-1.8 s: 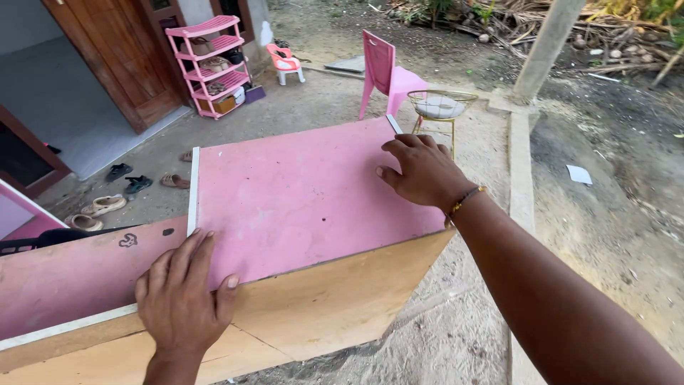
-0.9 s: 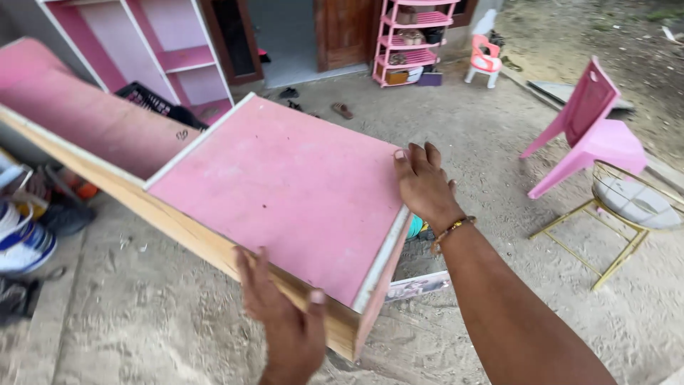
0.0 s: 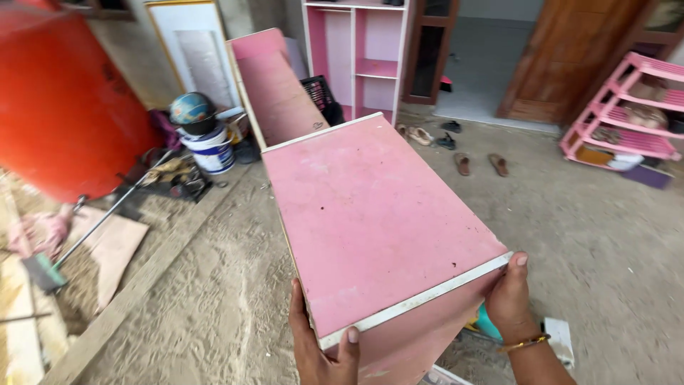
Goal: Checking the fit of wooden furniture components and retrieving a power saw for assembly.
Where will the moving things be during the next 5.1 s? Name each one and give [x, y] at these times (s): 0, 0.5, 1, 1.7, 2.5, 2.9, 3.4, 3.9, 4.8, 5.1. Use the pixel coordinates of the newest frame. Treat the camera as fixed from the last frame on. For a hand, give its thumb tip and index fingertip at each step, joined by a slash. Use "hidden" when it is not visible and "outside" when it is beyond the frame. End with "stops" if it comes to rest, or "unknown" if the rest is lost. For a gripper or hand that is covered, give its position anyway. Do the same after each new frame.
pink wooden desk with shelf: [347, 203] [342, 207] [325, 205] [259, 189] [222, 195] [225, 191] [216, 184] [282, 175] stops
left hand: [353, 321]/[291, 285] [374, 324]/[297, 283] [319, 306]/[248, 263] [137, 232]/[114, 198] [48, 253]/[50, 222] [35, 239]/[47, 226] [6, 228]/[34, 218] outside/[5, 208] outside [8, 244]/[49, 208]
right hand: [525, 257]/[481, 240] [483, 268]/[464, 245] [452, 249]/[433, 229] [299, 213]/[296, 224] [219, 222]/[232, 221] [207, 211]/[237, 198] [106, 203]/[137, 166] outside [51, 189]/[107, 172] [4, 186]/[63, 175]

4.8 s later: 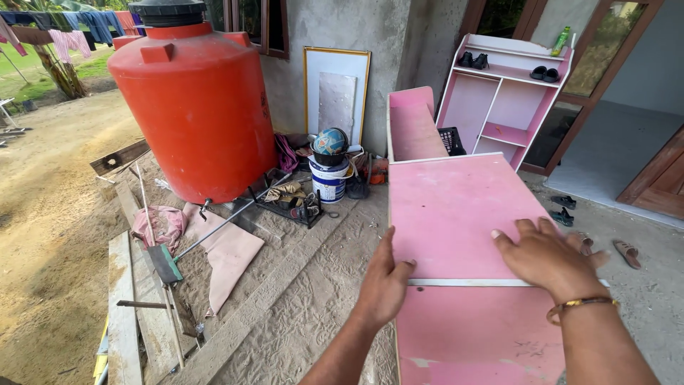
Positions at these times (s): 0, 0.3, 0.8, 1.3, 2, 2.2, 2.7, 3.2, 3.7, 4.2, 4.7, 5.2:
pink wooden desk with shelf: [460, 230] [460, 230] [460, 230] [460, 230] [460, 230] [460, 230] [460, 230] [460, 230] [460, 230] [460, 230] [460, 230] [461, 73]
left hand: [409, 262]/[388, 227] [443, 274]/[443, 241] [464, 290]/[489, 270] [396, 264]/[418, 265] [411, 148]/[430, 124] [416, 144]/[434, 121] [407, 147]/[425, 135] [394, 116]/[401, 117] [422, 88]/[432, 78] [424, 86]/[436, 73] [462, 75]/[471, 80] [475, 85]/[471, 88]
right hand: [491, 231]/[515, 220] [431, 217]/[454, 212] [454, 192]/[459, 191] [424, 179]/[442, 153] [424, 171]/[451, 150] [424, 163]/[456, 149] [408, 102]/[428, 95] [414, 105]/[430, 108] [422, 100]/[439, 107] [437, 77]/[444, 85] [438, 85]/[452, 87] [447, 80]/[457, 84]

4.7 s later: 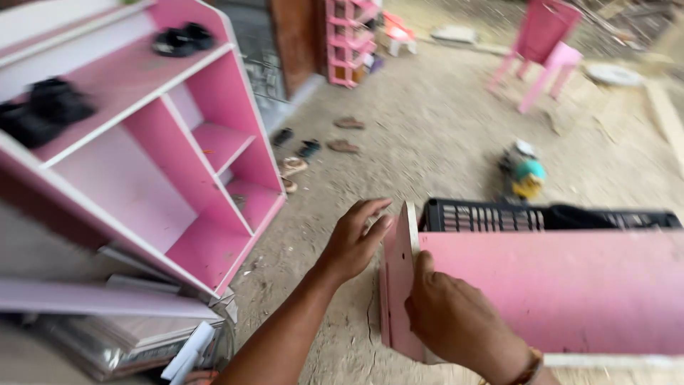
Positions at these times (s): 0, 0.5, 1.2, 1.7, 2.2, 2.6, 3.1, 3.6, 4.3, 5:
pink wooden desk with shelf: [556, 289] [560, 239] [510, 187] [459, 181] [465, 186] [456, 190] [462, 183] [477, 189] [483, 208] [471, 188]
left hand: [389, 219]/[389, 200] [440, 198]/[429, 210] [407, 203]/[416, 205] [405, 199]/[414, 193] [405, 199]/[412, 192] [406, 199]/[410, 199] [402, 189]/[410, 197] [399, 193]/[403, 202] [398, 210]/[400, 223] [404, 210]/[408, 224]
right hand: [413, 307]/[427, 263] [430, 276]/[433, 246] [421, 272]/[431, 239] [411, 245]/[433, 258] [418, 272]/[435, 294] [420, 271]/[432, 298] [418, 260]/[442, 283] [445, 301]/[447, 320] [446, 312]/[476, 343] [427, 218]/[412, 246]

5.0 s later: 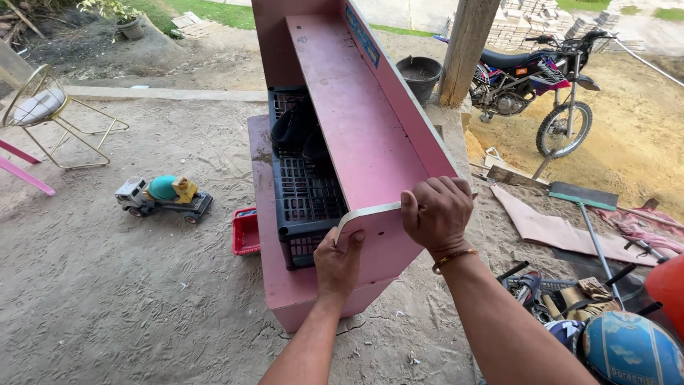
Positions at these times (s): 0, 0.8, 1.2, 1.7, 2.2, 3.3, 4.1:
pink wooden desk with shelf: [347, 160] [342, 185] [334, 202] [295, 204] [298, 198] [321, 255] [295, 251]
left hand: [364, 230]/[358, 236] [382, 264]/[375, 269] [363, 270]/[362, 268] [337, 273]/[342, 265] [304, 279]/[321, 273] [334, 363]/[347, 373] outside/[341, 340]
right hand: [406, 186]/[420, 207] [442, 205]/[442, 225] [420, 209]/[424, 222] [389, 205]/[400, 224] [420, 184]/[428, 211] [488, 251]/[479, 282] [539, 251]/[516, 254]

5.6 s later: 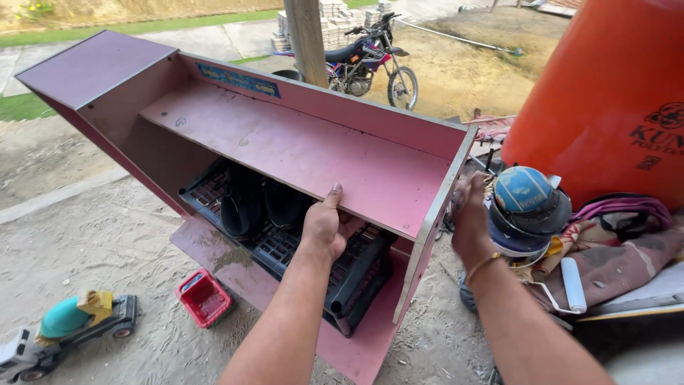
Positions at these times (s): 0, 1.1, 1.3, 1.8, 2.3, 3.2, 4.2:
pink wooden desk with shelf: [278, 187] [239, 165] [233, 165] [231, 136] [249, 132] [299, 134] [310, 140]
left hand: [336, 186]/[348, 187] [247, 149]/[246, 160] [200, 123]/[184, 127] [264, 75]/[262, 47] [362, 99]/[370, 70] [363, 108]/[350, 97] [384, 113]/[362, 102]
right hand: [469, 174]/[454, 176] [463, 208]/[501, 203] [489, 233]/[502, 228] [448, 180]/[484, 200] [418, 172]/[447, 184] [406, 187]/[422, 193] [433, 177]/[447, 181]

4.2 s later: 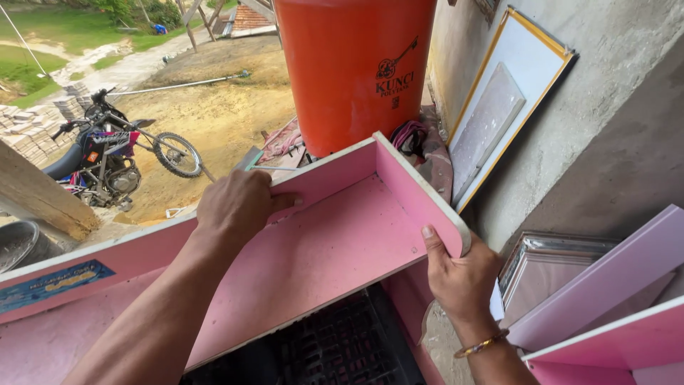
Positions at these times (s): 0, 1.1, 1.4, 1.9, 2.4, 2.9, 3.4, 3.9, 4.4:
pink wooden desk with shelf: [256, 294] [230, 269] [222, 277] [192, 288] [203, 283] [244, 270] [235, 273] [223, 285] [261, 259]
left hand: [304, 201]/[262, 207] [277, 182]/[269, 157] [259, 183]/[252, 165] [282, 182]/[259, 147] [438, 249]/[429, 236] [476, 208]/[443, 187] [470, 215]/[453, 196] [462, 211]/[451, 197] [476, 208]/[464, 196]
right hand: [427, 223]/[433, 216] [436, 178]/[443, 177] [436, 179]/[444, 175] [441, 177]/[448, 175] [442, 185]/[443, 177] [445, 184]/[445, 178] [440, 183]/[446, 180] [426, 180]/[432, 172] [442, 173]/[439, 158]

